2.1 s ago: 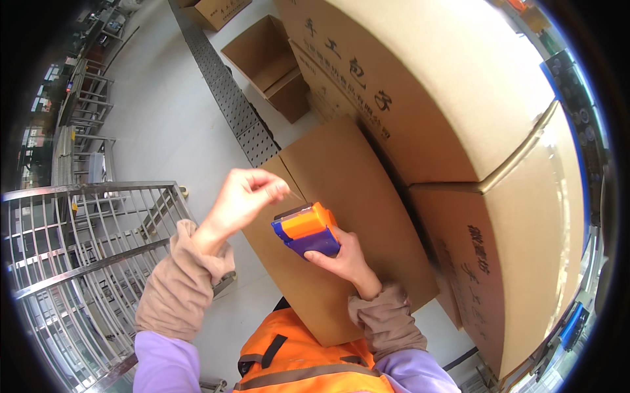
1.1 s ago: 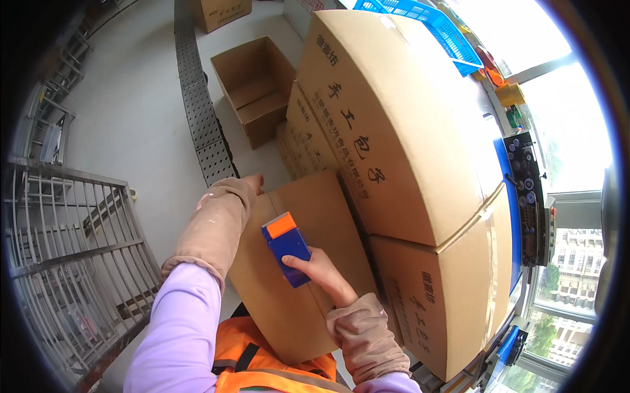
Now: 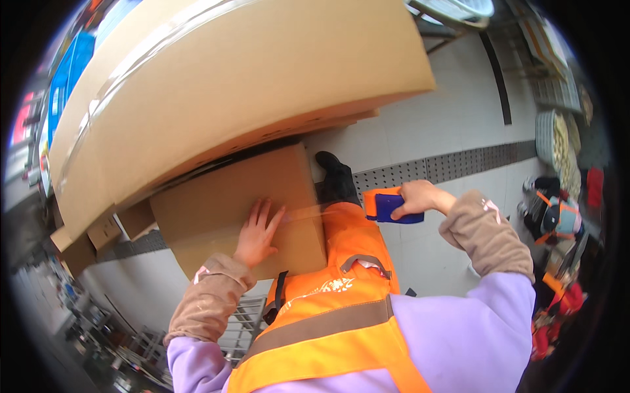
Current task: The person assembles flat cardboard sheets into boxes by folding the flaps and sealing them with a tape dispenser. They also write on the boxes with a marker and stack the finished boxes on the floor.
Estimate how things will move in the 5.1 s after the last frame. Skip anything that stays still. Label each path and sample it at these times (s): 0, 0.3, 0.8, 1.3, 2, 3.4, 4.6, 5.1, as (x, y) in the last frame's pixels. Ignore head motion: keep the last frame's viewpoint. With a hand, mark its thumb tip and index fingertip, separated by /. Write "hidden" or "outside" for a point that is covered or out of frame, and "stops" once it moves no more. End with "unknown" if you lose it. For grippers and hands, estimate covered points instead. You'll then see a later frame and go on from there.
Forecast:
orange and blue tape dispenser: (392, 205) (350, 208) (371, 199) (380, 206) outside (95, 109) stops
left hand: (274, 251)/(281, 209) (270, 253)/(295, 218) (320, 237)/(303, 215) (285, 242)/(283, 218) (184, 231)/(190, 234) (188, 238)/(179, 239) (390, 258)/(371, 248) (441, 333)/(428, 317)
right hand: (394, 218)/(407, 207) (350, 218)/(360, 208) (363, 211)/(372, 211) (373, 217)/(383, 213) outside (357, 290)/(360, 282) (477, 263)/(473, 258) (491, 296)/(486, 293)

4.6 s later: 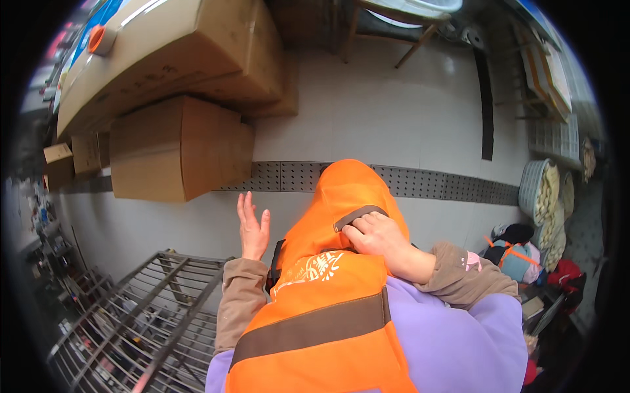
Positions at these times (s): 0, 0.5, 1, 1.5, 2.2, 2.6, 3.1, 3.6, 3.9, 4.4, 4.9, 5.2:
black marker pen: hidden (292, 263) (263, 284) (280, 149) (232, 148) (218, 168) (218, 166) (220, 162) (220, 163) (224, 159) (226, 164) (227, 163)
black marker cap: hidden (279, 286) (284, 239) (290, 185) (167, 194) stops
left hand: (266, 212)/(249, 195) (271, 297)/(262, 270) (273, 302)/(258, 288) (305, 187)/(305, 176) (171, 184)/(167, 188) (167, 189)/(168, 193) stops
right hand: (352, 238)/(347, 230) (297, 236)/(299, 236) (260, 287)/(257, 283) (252, 174)/(277, 181) (226, 157)/(220, 150) (208, 177)/(209, 173) (207, 174)/(209, 169) (209, 171)/(212, 166) (210, 171)/(213, 166) (213, 169)/(216, 164) (216, 171)/(219, 167) (218, 171)/(221, 167)

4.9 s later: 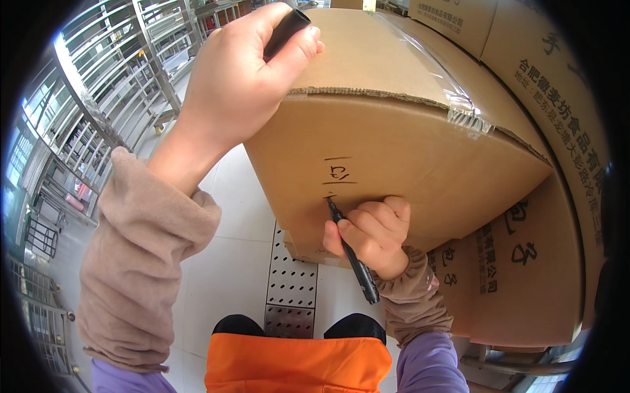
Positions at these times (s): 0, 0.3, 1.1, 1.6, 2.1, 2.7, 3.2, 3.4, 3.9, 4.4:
black marker pen: (352, 252) (352, 253) (353, 261) (357, 257) (325, 333) (358, 370) (331, 349) (329, 351) (353, 374) (455, 181)
black marker cap: (287, 30) (287, 32) (284, 31) (284, 27) (263, 21) (316, 325) (300, 325) (293, 323) (245, 287) hidden
left hand: (317, 31)/(301, 49) (318, 33)/(298, 53) (312, 33)/(296, 51) (313, 29)/(291, 53) (295, 16)/(296, 34) (318, 327)/(319, 324) (300, 327)/(306, 325) (292, 326)/(294, 320) (244, 293)/(245, 286) (110, 294)/(108, 300)
right hand: (335, 217)/(348, 230) (332, 223)/(346, 234) (340, 226)/(354, 243) (339, 225)/(351, 236) (305, 312)/(317, 316) (354, 359)/(350, 354) (326, 339)/(322, 338) (328, 340)/(323, 339) (349, 364)/(359, 360) (420, 174)/(432, 150)

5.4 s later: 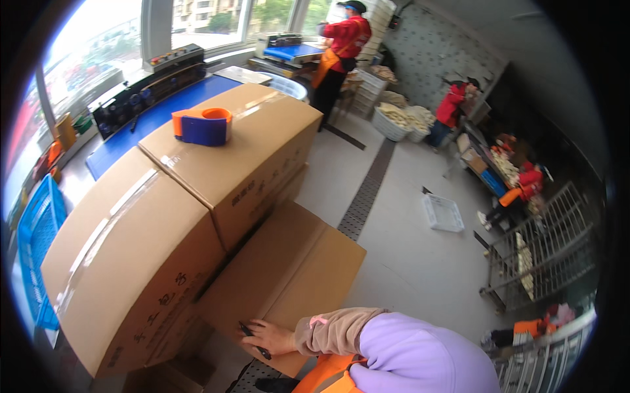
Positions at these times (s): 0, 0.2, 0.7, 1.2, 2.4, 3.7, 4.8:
black marker pen: (255, 341) (265, 339) (267, 339) (255, 343) (343, 117) (441, 116) (444, 125)
open cardboard box: (165, 378) (165, 378) (165, 378) (165, 378) (469, 284) (339, 189) (326, 215)
left hand: outside (185, 378)/(183, 381) (178, 347)/(177, 350) outside unknown
right hand: (257, 348)/(243, 340) (262, 347)/(254, 339) (265, 345)/(259, 339) (257, 352)/(245, 343) (334, 116)/(320, 112) (445, 130)/(447, 123) (445, 138)/(448, 132)

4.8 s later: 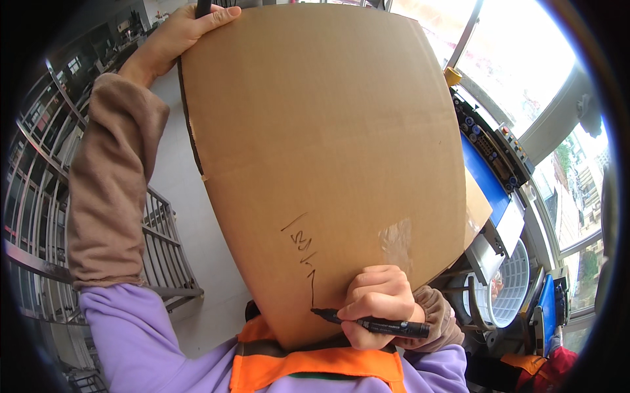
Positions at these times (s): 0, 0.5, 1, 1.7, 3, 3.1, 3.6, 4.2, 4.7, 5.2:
black marker pen: (371, 322) (374, 319) (378, 315) (396, 279) (236, 341) (241, 303) hidden hidden hidden hidden
black marker cap: (203, 8) (199, 12) (198, 9) (158, 157) (212, 333) (223, 302) hidden hidden hidden hidden
open cardboard box: (323, 162) (321, 166) (317, 163) (284, 147) (304, 157) stops
left hand: (238, 10)/(229, 30) (236, 10)/(227, 30) (232, 10)/(226, 29) (199, 132)/(188, 137) (227, 322)/(223, 316) (233, 311)/(228, 287) (178, 279)/(179, 281) (164, 169)/(163, 170) (156, 136)/(155, 139) (185, 53)/(184, 60)
right hand: (347, 309)/(352, 307) (350, 311)/(353, 307) (352, 303)/(364, 304) (382, 267)/(396, 263) (221, 330)/(218, 332) (221, 299)/(225, 300) (233, 249)/(238, 247) (201, 152)/(204, 156) (214, 86)/(214, 89) (218, 81)/(223, 86)

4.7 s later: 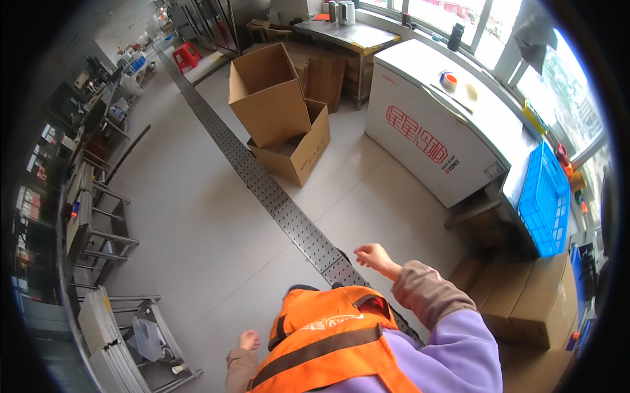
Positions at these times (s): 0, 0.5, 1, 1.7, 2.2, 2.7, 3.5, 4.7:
open cardboard box with raised flaps: (268, 95) (268, 95) (271, 100) (370, 133) (376, 145) (396, 165) hidden hidden
open cardboard box: (295, 152) (295, 152) (306, 144) (418, 216) (440, 230) (440, 230) hidden hidden
orange and blue tape dispenser: (448, 81) (448, 81) (448, 81) (448, 81) (448, 81) (448, 81) (455, 88) (385, 33)
thin notebook: (459, 92) (459, 92) (459, 92) (459, 92) (459, 92) (459, 92) (459, 92) (354, 27)
left hand: (256, 332)/(254, 331) (203, 128)/(204, 139) (214, 114)/(217, 111) (287, 97)/(298, 94) (319, 134)/(329, 127) (311, 165)/(316, 161) (421, 87)/(419, 97) (364, 45)/(365, 43)
right hand: (359, 254)/(356, 254) (296, 175)/(306, 180) (302, 170)/(305, 171) (415, 262)/(421, 267) (350, 308)/(355, 313) (380, 203)/(383, 207) (447, 92)/(452, 100) (386, 40)/(388, 42)

